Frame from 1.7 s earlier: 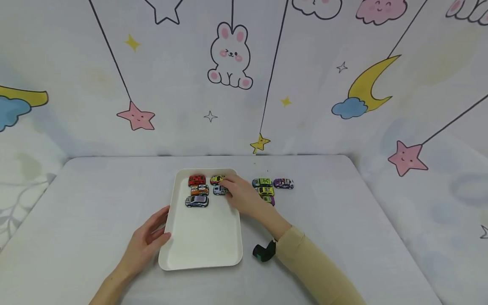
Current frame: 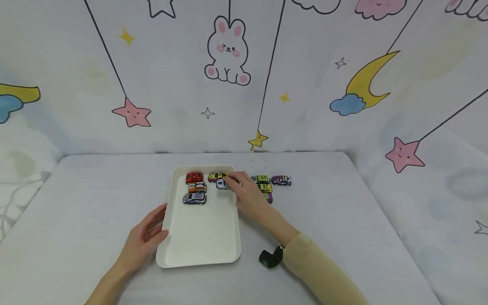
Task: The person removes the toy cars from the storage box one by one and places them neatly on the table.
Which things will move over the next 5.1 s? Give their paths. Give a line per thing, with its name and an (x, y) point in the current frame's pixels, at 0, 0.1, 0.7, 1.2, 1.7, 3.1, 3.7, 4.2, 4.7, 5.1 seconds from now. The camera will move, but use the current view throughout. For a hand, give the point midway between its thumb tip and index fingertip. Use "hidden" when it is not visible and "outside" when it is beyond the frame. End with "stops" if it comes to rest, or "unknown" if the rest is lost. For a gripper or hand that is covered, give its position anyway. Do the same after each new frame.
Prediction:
light blue toy car: (224, 184) (227, 185) (252, 188) (275, 188) (280, 189) stops
right hand: (230, 185) (232, 185) (256, 188) (280, 187) (285, 188) (285, 187) (238, 199) (219, 187) (218, 179) (217, 177)

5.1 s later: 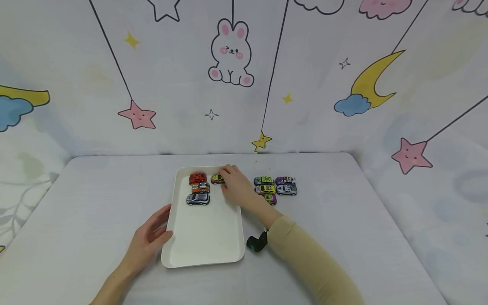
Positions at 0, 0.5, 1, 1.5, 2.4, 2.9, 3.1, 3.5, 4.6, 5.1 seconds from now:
yellow toy car with red trim: (220, 179) (220, 183) (219, 181) (229, 182) (251, 190) (271, 194) (277, 196) (289, 199) stops
right hand: (221, 178) (221, 183) (219, 181) (229, 181) (252, 190) (272, 195) (279, 197) (291, 199) (294, 199) (295, 199)

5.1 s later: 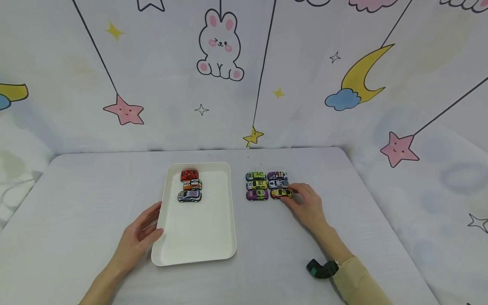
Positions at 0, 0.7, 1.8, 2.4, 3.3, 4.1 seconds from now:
silver and purple toy car: (189, 196) (189, 196) (188, 196) (191, 197) (205, 196) (230, 190)
right hand: (286, 194) (264, 194) (191, 195) (197, 201) (211, 199) (235, 191)

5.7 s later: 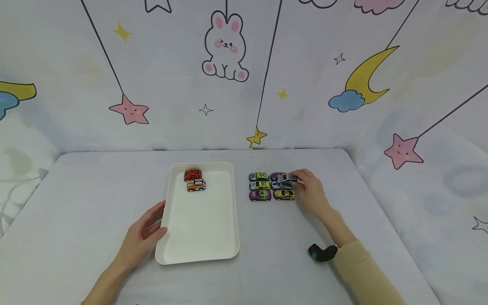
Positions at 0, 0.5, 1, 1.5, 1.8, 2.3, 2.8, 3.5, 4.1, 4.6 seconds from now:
silver and purple toy car: (287, 178) (298, 178) stops
right hand: (294, 179) (307, 179) (309, 176) (309, 176) (309, 176) (310, 175) (289, 169) (228, 162) (197, 178) (200, 186)

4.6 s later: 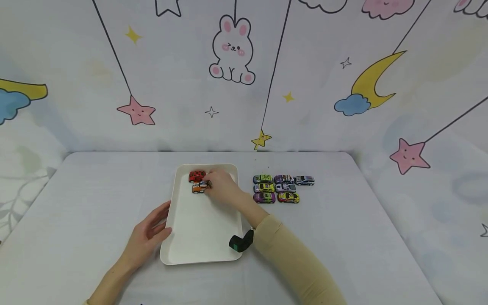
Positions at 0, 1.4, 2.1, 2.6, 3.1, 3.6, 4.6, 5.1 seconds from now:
orange and white toy car: (201, 187) (218, 193) (233, 188) (249, 189) (271, 188) (299, 184) (306, 188) (306, 188)
right hand: (205, 187) (221, 194) (236, 188) (253, 190) (277, 189) (305, 186) (313, 189) (313, 189)

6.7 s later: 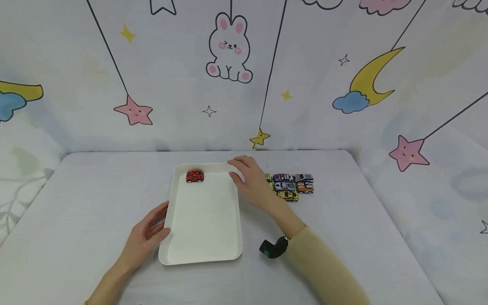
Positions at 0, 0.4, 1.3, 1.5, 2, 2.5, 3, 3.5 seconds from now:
red toy car: (195, 176) (195, 176) (195, 177) (197, 179) (199, 183) (206, 189) (217, 191) (228, 186)
right hand: (230, 169) (207, 169) (197, 177) (199, 178) (203, 185) (210, 191) (221, 189) (231, 185)

